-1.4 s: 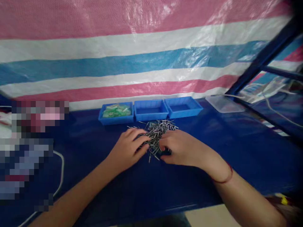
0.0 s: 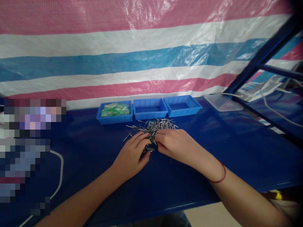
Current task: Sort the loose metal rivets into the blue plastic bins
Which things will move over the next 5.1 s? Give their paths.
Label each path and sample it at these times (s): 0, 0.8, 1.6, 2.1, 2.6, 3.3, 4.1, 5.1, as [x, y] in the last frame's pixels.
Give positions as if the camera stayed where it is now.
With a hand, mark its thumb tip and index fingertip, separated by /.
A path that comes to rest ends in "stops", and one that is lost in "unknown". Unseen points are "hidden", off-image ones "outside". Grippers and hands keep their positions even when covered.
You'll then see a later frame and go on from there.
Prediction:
green plastic bag of parts: [152, 142] [141, 133] [140, 139] [117, 101] [124, 109] [117, 109] stops
left hand: [147, 152]/[152, 145] [141, 137]/[141, 135] [144, 138]/[146, 136] [116, 100]/[111, 91] [127, 106]/[125, 106] [150, 129]/[154, 123] [140, 123]/[144, 119] [142, 129]/[151, 129]
right hand: [160, 142]/[159, 144] [155, 122]/[158, 137] [152, 140]/[144, 140] [157, 127]/[155, 114] [160, 124]/[156, 123] [154, 141]/[153, 130] [156, 129]/[158, 128] [153, 122]/[152, 131]

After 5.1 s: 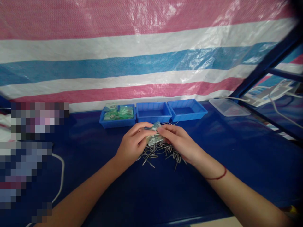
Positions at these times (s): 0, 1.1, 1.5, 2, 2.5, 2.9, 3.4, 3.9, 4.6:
green plastic bag of parts: [155, 135] [122, 111] stops
pile of metal rivets: [155, 149] [155, 149] [155, 149] [155, 149] [152, 143] [153, 139] [159, 143] [159, 143] [155, 144]
left hand: [146, 134]/[156, 134] [119, 109]/[114, 100] [124, 116]/[122, 108] [128, 112]/[122, 105] [153, 158]/[146, 134] [153, 147]/[152, 131] [157, 154]/[151, 131] [153, 148]/[150, 131] [123, 122]/[122, 119]
right hand: [158, 127]/[157, 137] [165, 142]/[165, 120] [163, 148]/[162, 124] [162, 153]/[159, 127] [154, 154]/[152, 136] [155, 142]/[151, 136] [173, 125]/[167, 121] [169, 127]/[163, 121] [170, 120]/[160, 117]

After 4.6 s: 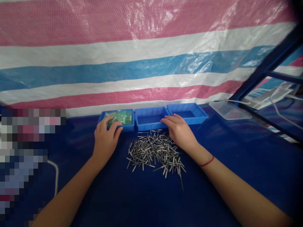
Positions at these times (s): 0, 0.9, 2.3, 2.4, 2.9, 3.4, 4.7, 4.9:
pile of metal rivets: [154, 151] [158, 150] [150, 146] [150, 146] [156, 146] [150, 148] stops
left hand: [121, 128]/[120, 125] [147, 168]/[148, 143] [153, 155]/[147, 131] [154, 155]/[148, 132] [142, 157]/[143, 148] [143, 148]/[145, 146] [145, 146]/[146, 148] [141, 145]/[143, 146]
right hand: [170, 125]/[159, 122] [174, 125]/[173, 115] [156, 145]/[149, 137] [156, 148]/[149, 137] [170, 150]/[165, 138] [160, 155]/[154, 152] [151, 146]/[150, 149] [148, 150]/[145, 142]

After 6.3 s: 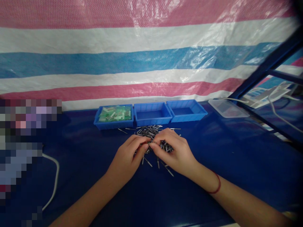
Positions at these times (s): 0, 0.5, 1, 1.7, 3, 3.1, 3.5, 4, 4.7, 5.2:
single metal rivet: [149, 143] [153, 113] [153, 113] [153, 113] [153, 113] [153, 113] [153, 113] [153, 113] hidden hidden
single metal rivet: hidden hidden hidden [141, 143] [166, 112] [164, 113] [154, 116] [154, 116] hidden hidden
left hand: [147, 145]/[151, 142] [145, 162]/[137, 161] [131, 153]/[133, 154] [140, 146]/[140, 148] [145, 151]/[145, 154] [145, 157]/[140, 159] [143, 159]/[140, 155] [141, 159]/[140, 160] [141, 154]/[140, 154] [140, 154]/[139, 155]
right hand: [153, 145]/[156, 146] [161, 122]/[159, 116] [158, 137]/[153, 132] [148, 147]/[145, 146] [170, 115]/[167, 112] [169, 116]/[168, 112] [162, 129]/[158, 127] [157, 136]/[153, 134] [155, 139]/[151, 138] [154, 139]/[150, 138]

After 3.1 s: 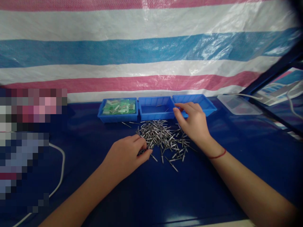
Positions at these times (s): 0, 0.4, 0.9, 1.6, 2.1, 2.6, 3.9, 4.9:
single metal rivet: [170, 106] [160, 109] [160, 109] hidden hidden hidden hidden hidden
single metal rivet: hidden hidden hidden hidden hidden [139, 141] [152, 140] [151, 137]
left hand: [149, 151]/[144, 152] [147, 153]/[143, 148] [145, 152]/[143, 153] [145, 148]/[143, 148] [144, 147]/[142, 148] [137, 144]/[139, 144] [152, 143]/[151, 145] [150, 140]/[149, 140]
right hand: [175, 110]/[174, 106] [167, 123]/[164, 121] [162, 130]/[158, 128] [160, 133]/[156, 131] [159, 133]/[154, 132] [159, 133]/[154, 132] [153, 141]/[154, 143] [154, 141]/[151, 141]

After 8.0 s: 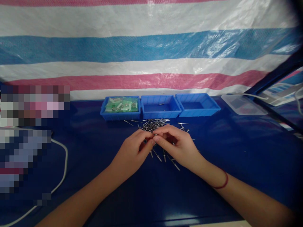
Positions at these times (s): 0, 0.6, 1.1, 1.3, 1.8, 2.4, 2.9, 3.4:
single metal rivet: hidden hidden hidden hidden [134, 147] [138, 129] [154, 136] [152, 134]
left hand: [156, 140]/[155, 143] [149, 139]/[149, 139] [143, 136]/[146, 133] [133, 134]/[136, 135] [129, 150]/[126, 151] [134, 134]/[134, 134] [155, 141]/[155, 139] [151, 138]/[150, 137]
right hand: [156, 139]/[153, 137] [157, 138]/[152, 139] [176, 109]/[172, 107] [173, 118]/[169, 115] [167, 125]/[163, 124] [160, 134]/[156, 132] [158, 138]/[153, 138] [157, 138]/[152, 139]

